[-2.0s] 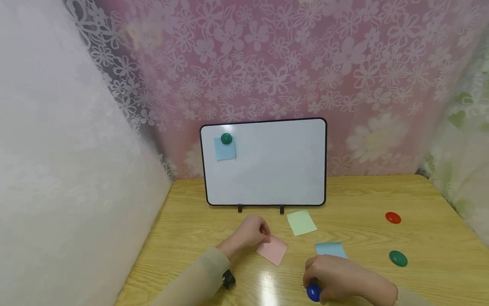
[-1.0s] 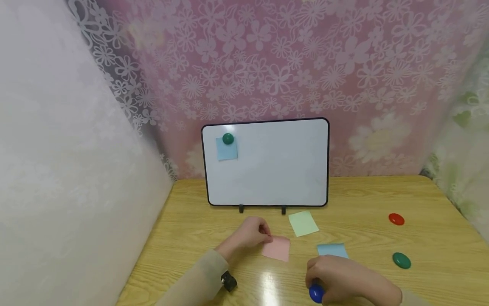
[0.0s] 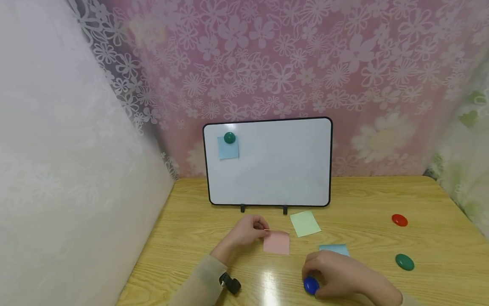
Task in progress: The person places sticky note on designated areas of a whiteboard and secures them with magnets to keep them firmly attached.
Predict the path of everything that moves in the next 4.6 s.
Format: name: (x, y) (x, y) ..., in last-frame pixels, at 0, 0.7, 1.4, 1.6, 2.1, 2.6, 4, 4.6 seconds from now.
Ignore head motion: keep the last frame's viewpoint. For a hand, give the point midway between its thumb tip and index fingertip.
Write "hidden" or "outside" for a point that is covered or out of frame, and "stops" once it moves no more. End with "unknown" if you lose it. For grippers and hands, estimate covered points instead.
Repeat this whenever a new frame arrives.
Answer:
pink sticky note: (277, 242) (275, 235) (270, 227) (268, 224) (270, 222) (267, 215) (269, 202) (270, 195)
blue round magnet: (311, 286) (317, 267) (325, 256) (324, 253) (319, 243) (311, 229) (298, 207) (289, 198)
left hand: (274, 232) (274, 221) (266, 215) (265, 213) (265, 211) (262, 205) (266, 193) (267, 186)
right hand: (313, 286) (318, 270) (326, 258) (325, 255) (322, 245) (313, 232) (301, 210) (292, 201)

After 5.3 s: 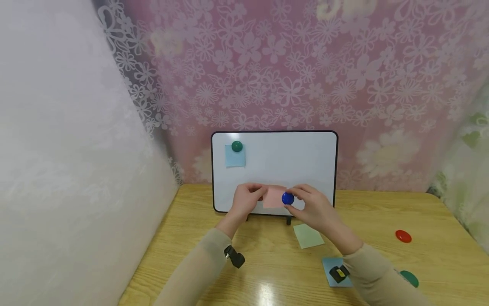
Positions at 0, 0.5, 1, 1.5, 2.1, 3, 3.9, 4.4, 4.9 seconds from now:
pink sticky note: (274, 196) (275, 192) (274, 184) (270, 174) (269, 163) (268, 160) stops
blue round magnet: (287, 198) (285, 191) (284, 181) (280, 170) (275, 157) (272, 151) (271, 148) stops
left hand: (272, 187) (273, 184) (272, 176) (269, 166) (268, 154) (268, 150) (268, 148) stops
right hand: (291, 201) (288, 193) (287, 182) (283, 171) (278, 159) (276, 150) (274, 148) stops

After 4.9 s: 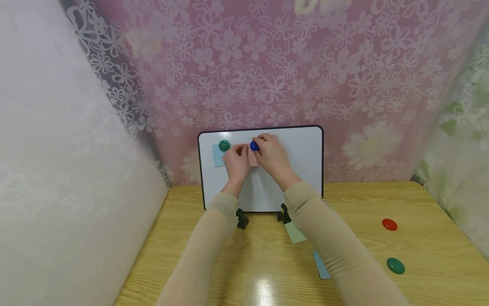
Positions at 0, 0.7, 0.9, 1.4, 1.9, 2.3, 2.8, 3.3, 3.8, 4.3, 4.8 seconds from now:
left hand: (251, 145) (251, 145) (251, 145) (251, 145) (249, 149) (252, 160) (260, 176) (271, 191) (287, 207) (308, 231) (324, 244)
right hand: (259, 145) (259, 146) (259, 146) (260, 146) (267, 147) (275, 158) (289, 172) (304, 184) (321, 202) (351, 218) (384, 247)

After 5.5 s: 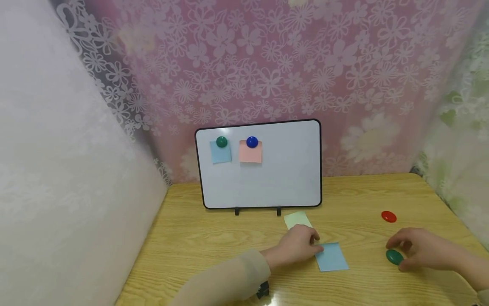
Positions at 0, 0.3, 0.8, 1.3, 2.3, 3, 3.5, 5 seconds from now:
light blue sticky note: (331, 257) (331, 257) (331, 257) (331, 256) (331, 256) (328, 256) (325, 252) (316, 250)
green round magnet: (394, 257) (395, 256) (395, 256) (394, 256) (394, 256) (393, 255) (393, 255) (376, 247)
left hand: (325, 244) (324, 246) (322, 248) (322, 247) (322, 248) (318, 245) (316, 241) (315, 235)
right hand: (397, 255) (397, 256) (397, 255) (395, 258) (396, 259) (395, 258) (393, 256) (379, 247)

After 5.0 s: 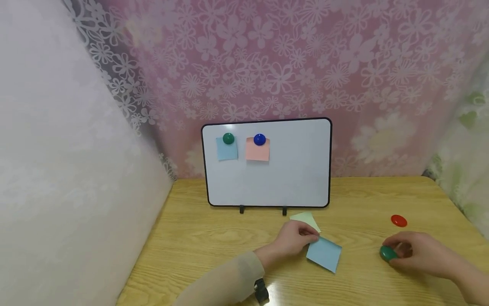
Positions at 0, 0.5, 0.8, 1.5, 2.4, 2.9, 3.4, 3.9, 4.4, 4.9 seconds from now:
light blue sticky note: (324, 253) (321, 248) (318, 244) (313, 238) (307, 228) (306, 224) (302, 217) (302, 207) (300, 197) (296, 190)
green round magnet: (388, 253) (379, 247) (378, 245) (369, 240) (356, 226) (346, 220) (341, 218) (329, 208) (319, 198) (310, 187)
left hand: (323, 237) (319, 231) (316, 228) (310, 224) (304, 215) (300, 211) (297, 205) (298, 196) (295, 186) (293, 180)
right hand: (389, 253) (382, 248) (380, 246) (371, 241) (359, 228) (349, 222) (344, 219) (332, 210) (322, 200) (315, 190)

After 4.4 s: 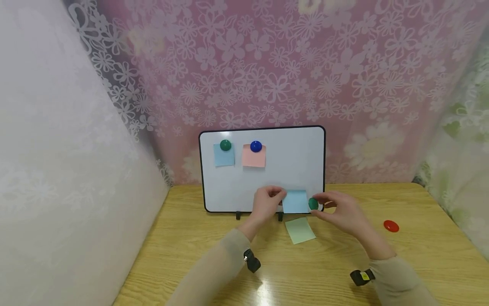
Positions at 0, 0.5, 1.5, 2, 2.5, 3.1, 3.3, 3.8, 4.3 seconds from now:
light blue sticky note: (295, 201) (291, 195) (291, 180) (289, 169) (287, 162) stops
green round magnet: (313, 203) (305, 192) (307, 177) (303, 171) (297, 163) (296, 153) (295, 151) (292, 149) (289, 149)
left hand: (291, 191) (288, 185) (288, 170) (285, 160) (284, 152) (286, 148) stops
right hand: (317, 205) (309, 195) (311, 180) (307, 173) (302, 164) (300, 154) (300, 152) (297, 150) (294, 150)

